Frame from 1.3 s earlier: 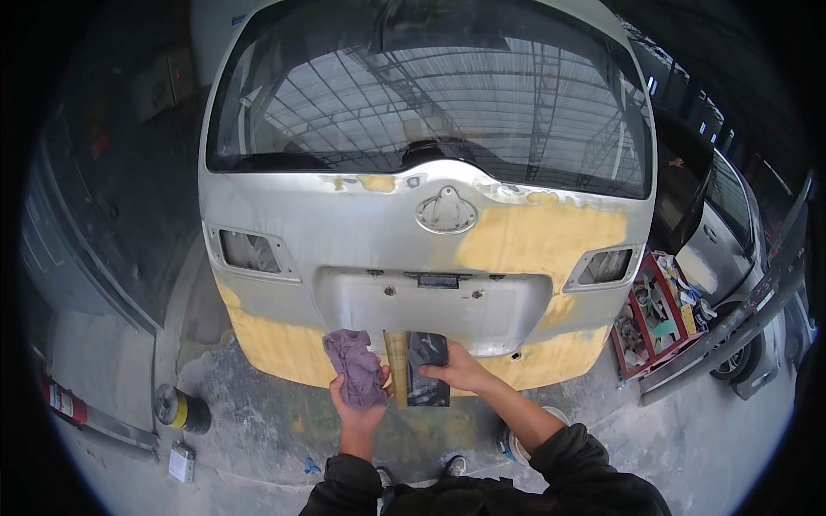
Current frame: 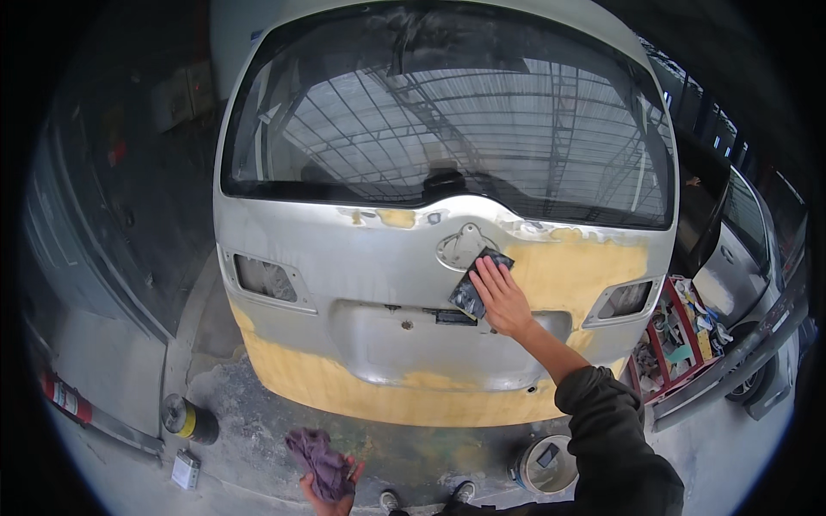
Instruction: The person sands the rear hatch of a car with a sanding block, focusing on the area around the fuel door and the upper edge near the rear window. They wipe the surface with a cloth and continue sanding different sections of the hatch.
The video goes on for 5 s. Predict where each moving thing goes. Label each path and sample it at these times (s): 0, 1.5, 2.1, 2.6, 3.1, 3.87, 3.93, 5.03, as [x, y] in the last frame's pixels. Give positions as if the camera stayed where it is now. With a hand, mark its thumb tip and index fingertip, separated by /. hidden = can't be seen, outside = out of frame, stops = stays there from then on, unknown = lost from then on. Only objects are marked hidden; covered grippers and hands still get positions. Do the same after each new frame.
purple cloth: [321, 463] [349, 454] [319, 428] [285, 381] [292, 402] [286, 395] [286, 396] [290, 391]
black sandpaper sheet: [478, 284] [458, 272] [467, 278] [455, 267] [427, 259] [426, 288] [417, 289] [497, 305]
left hand: [306, 473]/[326, 452] [334, 469]/[356, 446] [303, 441]/[330, 423] [266, 387]/[298, 384] [270, 403]/[303, 405] [262, 395]/[295, 400] [263, 394]/[295, 399] [271, 397]/[304, 397]
right hand: [486, 299]/[469, 271] [471, 286]/[452, 260] [474, 290]/[480, 256] [467, 283]/[465, 238] [433, 275]/[453, 236] [435, 303]/[453, 274] [426, 304]/[440, 274] [490, 275]/[489, 296]

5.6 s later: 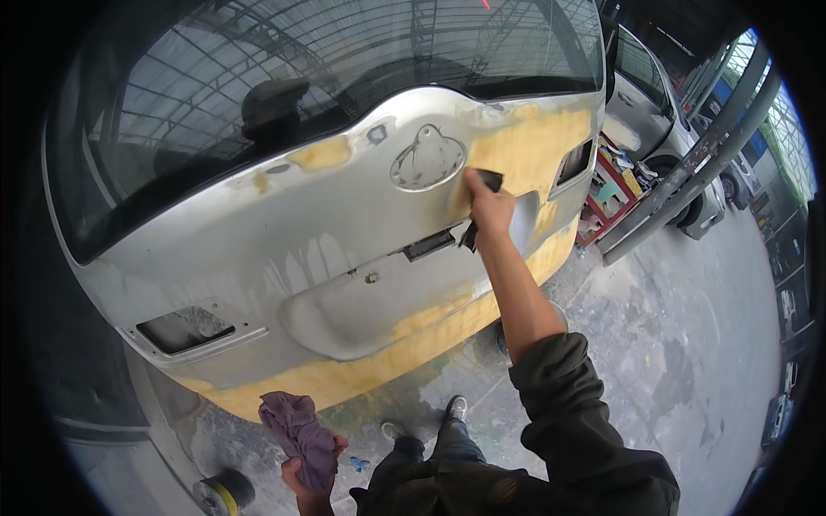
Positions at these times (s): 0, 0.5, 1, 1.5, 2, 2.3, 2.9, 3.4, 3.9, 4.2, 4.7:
purple cloth: [301, 435] [294, 444] [296, 441] [296, 441] [289, 444] [298, 448] [316, 463] [311, 449] stops
black sandpaper sheet: [480, 204] [453, 230] [430, 233] [423, 231] [409, 235] [389, 260] [411, 204] [409, 180] [406, 199] [453, 153] [447, 144]
left hand: [288, 459]/[317, 428] [285, 468]/[312, 437] [286, 466]/[312, 435] [285, 467]/[313, 435] [278, 469]/[305, 438] [289, 472]/[313, 438] [319, 490]/[330, 451] [311, 477]/[323, 439] stops
right hand: [462, 165]/[468, 191] [449, 182]/[450, 197] [442, 181]/[447, 198] [439, 180]/[444, 196] [437, 184]/[443, 202] [398, 203]/[407, 217] [410, 211]/[406, 202] [399, 167]/[404, 162] [389, 186]/[395, 181] [434, 142]/[440, 139] [430, 135]/[436, 130]

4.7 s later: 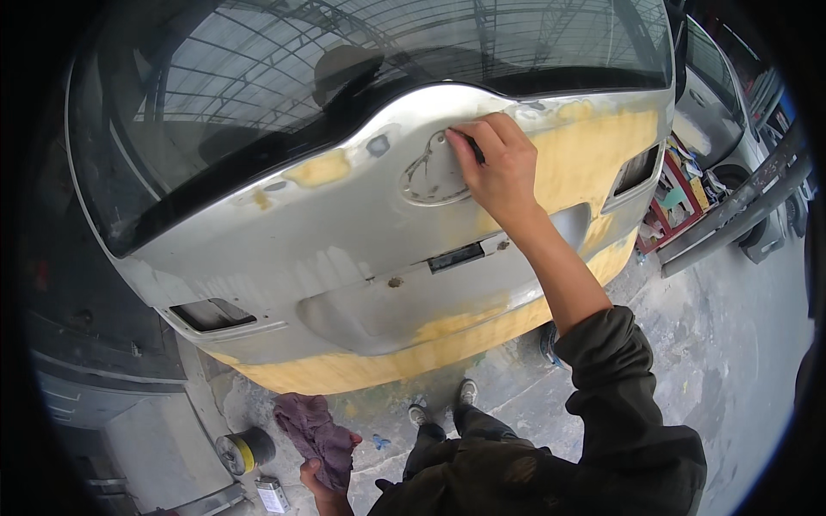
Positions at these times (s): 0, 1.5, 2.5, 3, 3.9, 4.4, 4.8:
purple cloth: [315, 436] [365, 378] [486, 232] [435, 265] stops
black sandpaper sheet: [474, 150] [472, 127] [555, 263] [485, 116] [472, 119] [532, 108] [491, 123]
left hand: [308, 463]/[331, 428] [377, 415]/[358, 360] [438, 255]/[449, 204] [393, 261]/[428, 232] [414, 243]/[434, 232] stops
right hand: [454, 138]/[460, 132] [444, 127]/[469, 123] [547, 237]/[540, 224] [466, 128]/[466, 109] [461, 140]/[468, 108] [512, 109]/[532, 89] [496, 126]/[479, 109]

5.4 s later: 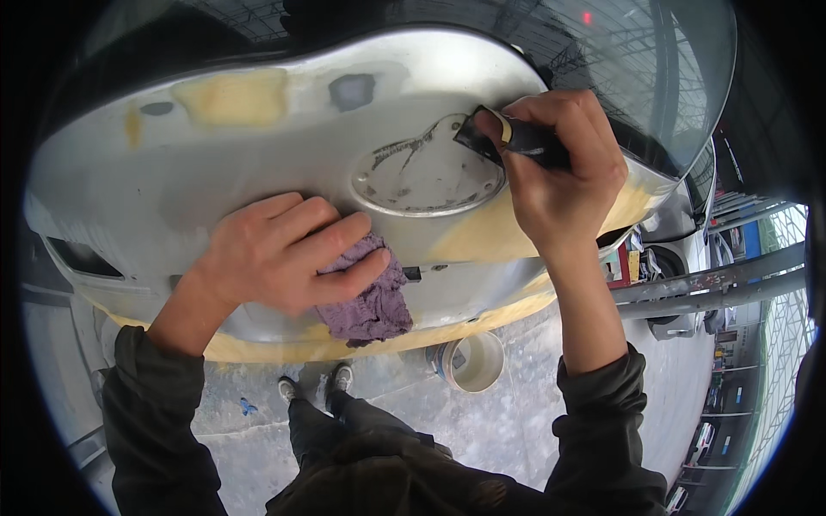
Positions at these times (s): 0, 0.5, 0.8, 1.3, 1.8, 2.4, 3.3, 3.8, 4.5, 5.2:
black sandpaper sheet: [511, 138] [513, 134] [507, 151] [505, 155] [539, 250] [541, 264] [525, 135] [520, 130] [513, 100] [503, 138]
left hand: [341, 251]/[376, 252] [344, 251]/[379, 252] [344, 254]/[380, 253] [338, 254]/[378, 252] [323, 254]/[372, 250] [322, 259]/[374, 251] [344, 251]/[380, 251] [337, 244]/[373, 253] stops
right hand: [506, 143]/[516, 126] [508, 140]/[516, 122] [508, 144]/[522, 134] [494, 149]/[520, 146] [547, 208]/[522, 202] [543, 225]/[513, 192] [497, 124]/[533, 122] [479, 124]/[521, 133] [471, 109]/[519, 119] [482, 130]/[535, 123]

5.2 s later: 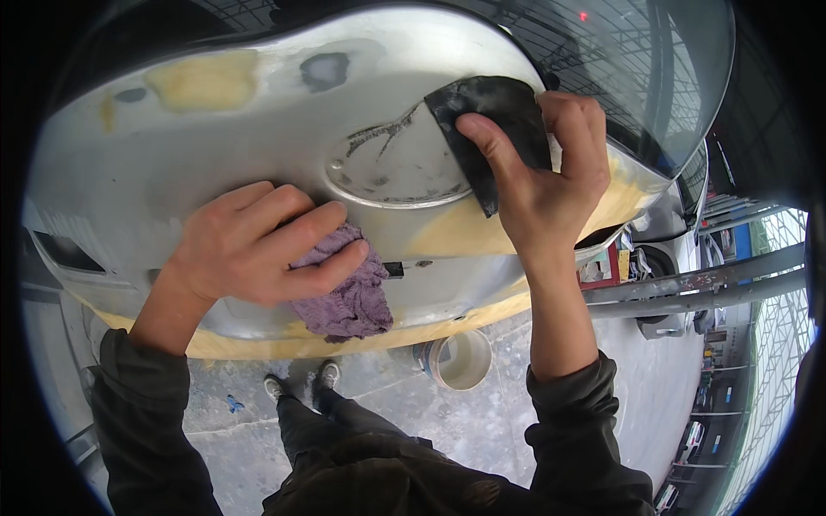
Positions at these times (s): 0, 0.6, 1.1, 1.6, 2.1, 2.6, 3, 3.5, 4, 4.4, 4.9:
purple cloth: [343, 292] [345, 290] [343, 290] [401, 265] [415, 260] [411, 271] [410, 273] [408, 272] [345, 324] [144, 365] [103, 373]
black sandpaper sheet: [490, 129] [487, 136] [479, 158] [532, 268] [538, 148] [516, 122] [521, 147] [500, 130] [474, 120] [480, 156] [449, 139]
left hand: [320, 238]/[359, 245] [320, 237]/[359, 244] [317, 240]/[358, 243] [340, 237]/[394, 198] [349, 229]/[390, 199] [362, 221]/[406, 198] [377, 209]/[403, 196] [368, 221]/[401, 195] [311, 308]/[314, 270] [146, 382]/[137, 354] [105, 390]/[106, 352]
right hand: [468, 121]/[524, 114] [463, 106]/[507, 129] [472, 111]/[518, 145] [540, 243]/[550, 249] [493, 139]/[537, 138] [467, 101]/[517, 111] [467, 107]/[516, 120] [455, 114]/[503, 127] [428, 103]/[482, 109] [450, 122]/[477, 143] [425, 102]/[428, 139]

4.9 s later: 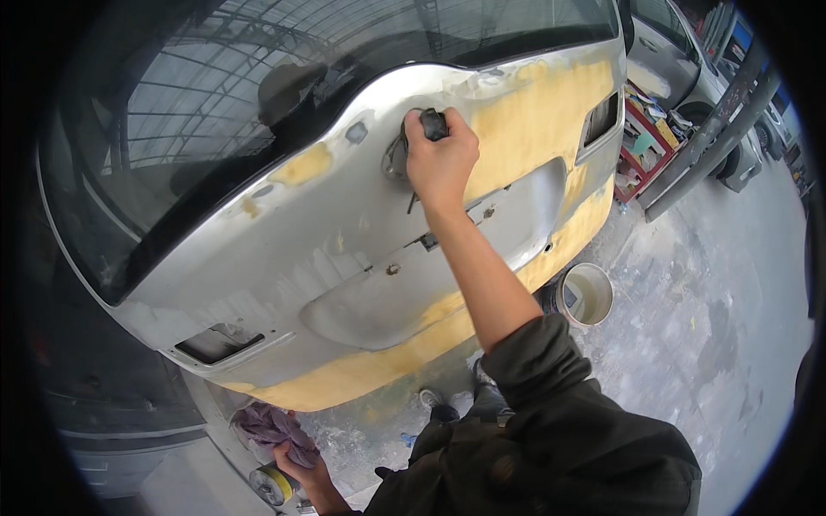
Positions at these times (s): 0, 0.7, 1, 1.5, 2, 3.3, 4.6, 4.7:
purple cloth: [276, 432] [276, 441] [279, 435] [284, 438] [282, 438] [291, 436] [292, 423] [289, 423]
black sandpaper sheet: [431, 128] [429, 129] [422, 134] [434, 122] [407, 172] [473, 205] [399, 194] [407, 194]
left hand: [280, 443]/[274, 416] [291, 457]/[277, 428] [294, 451]/[282, 419] [300, 456]/[284, 425] [300, 458]/[282, 425] [311, 458]/[290, 424] [310, 448]/[293, 411] [308, 448]/[291, 411]
right hand: [404, 119]/[422, 136] [414, 122]/[425, 118] [420, 126]/[430, 118] [416, 118]/[434, 126] [387, 156]/[403, 161] [452, 222]/[465, 184] [396, 195]/[396, 187] [415, 189]/[412, 185]

